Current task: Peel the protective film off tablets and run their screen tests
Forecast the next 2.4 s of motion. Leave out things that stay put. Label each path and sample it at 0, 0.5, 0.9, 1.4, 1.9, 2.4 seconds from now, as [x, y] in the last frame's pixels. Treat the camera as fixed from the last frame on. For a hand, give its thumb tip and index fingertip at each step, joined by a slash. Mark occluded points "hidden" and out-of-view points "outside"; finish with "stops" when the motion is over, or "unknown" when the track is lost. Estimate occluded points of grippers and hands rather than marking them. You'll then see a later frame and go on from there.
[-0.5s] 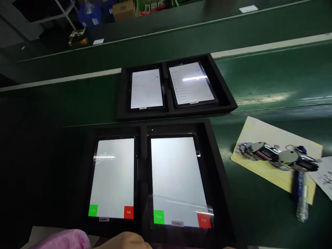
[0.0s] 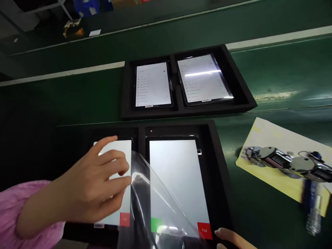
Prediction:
clear protective film: [156, 204] [166, 189] [166, 137] [172, 122] [171, 123] [173, 125]
left hand: [123, 181]/[129, 186] [145, 149]/[159, 148] [120, 139]/[130, 135] [109, 146]/[113, 136] [89, 214]/[92, 207] [82, 213]/[89, 215]

